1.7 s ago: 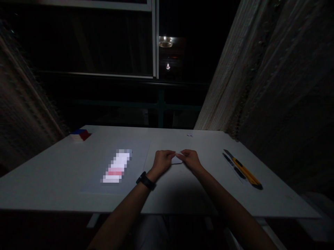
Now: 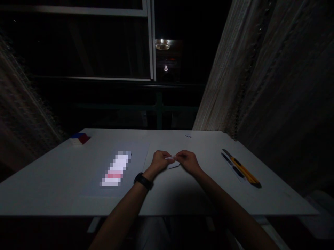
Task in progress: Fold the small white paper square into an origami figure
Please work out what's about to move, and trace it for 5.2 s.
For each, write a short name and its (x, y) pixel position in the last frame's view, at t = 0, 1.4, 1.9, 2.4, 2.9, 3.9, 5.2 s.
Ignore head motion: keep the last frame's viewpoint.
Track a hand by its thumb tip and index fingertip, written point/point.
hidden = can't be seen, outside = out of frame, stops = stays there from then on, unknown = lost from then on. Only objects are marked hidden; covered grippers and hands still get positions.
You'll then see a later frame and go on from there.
small white folded paper: (173, 162) (173, 162) (171, 162) (170, 161) (174, 160) (175, 159) (170, 153)
left hand: (174, 160)/(172, 159) (175, 159)/(173, 159) (172, 156)/(170, 156) (171, 155)/(169, 155) (174, 154)/(173, 159) (174, 154)/(173, 154) (167, 149)/(167, 149)
right hand: (175, 157)/(176, 158) (177, 157)/(176, 160) (176, 158)/(175, 161) (178, 158)/(177, 160) (177, 154)/(177, 156) (177, 152)/(178, 156) (175, 156)/(175, 148)

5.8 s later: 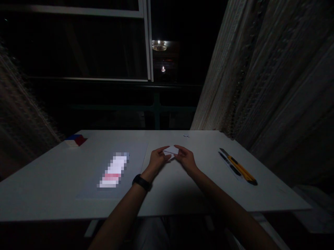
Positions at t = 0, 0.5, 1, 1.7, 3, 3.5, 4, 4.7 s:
left hand: (172, 156)/(169, 147) (173, 156)/(171, 149) (171, 156)/(171, 152) (169, 154)/(167, 150) (169, 154)/(170, 149) (169, 156)/(170, 150) (170, 156)/(172, 151) (170, 158)/(173, 153)
right hand: (175, 156)/(175, 147) (175, 153)/(173, 152) (174, 154)/(173, 156) (174, 155)/(175, 153) (172, 156)/(171, 154) (175, 154)/(173, 157) stops

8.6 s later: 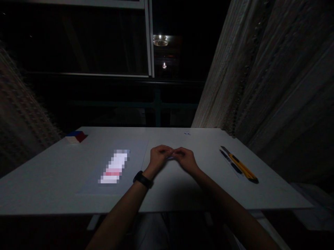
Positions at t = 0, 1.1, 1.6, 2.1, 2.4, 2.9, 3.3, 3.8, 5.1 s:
right hand: (173, 154)/(173, 154) (173, 156)/(175, 155) (175, 150)/(175, 157) (173, 153)/(174, 156) (173, 154)/(174, 156) (174, 152)/(174, 155) (176, 150)/(176, 153) (178, 148)/(179, 152) (173, 154)/(177, 156)

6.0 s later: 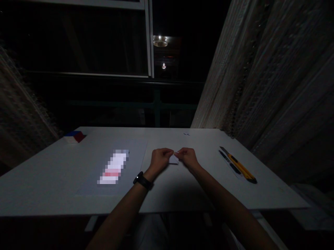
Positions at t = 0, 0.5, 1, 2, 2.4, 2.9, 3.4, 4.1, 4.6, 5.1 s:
left hand: (172, 153)/(174, 152) (171, 152)/(171, 151) (171, 150)/(171, 152) (174, 156)/(172, 152) (176, 159)/(174, 152) (175, 160)/(173, 151) (175, 154)/(175, 153) (171, 149)/(170, 151) stops

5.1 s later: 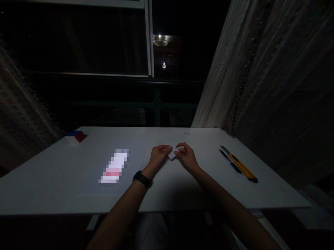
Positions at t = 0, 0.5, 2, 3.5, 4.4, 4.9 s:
small white folded paper: (172, 153) (169, 155) (171, 160) stops
left hand: (172, 148)/(172, 149) (168, 149)/(168, 147) (173, 155)/(172, 154) (174, 157)/(174, 153) stops
right hand: (175, 152)/(177, 148) (173, 156)/(172, 149) (174, 158)/(173, 156) (176, 157)/(176, 156) (174, 154)/(177, 155) (174, 154)/(178, 153)

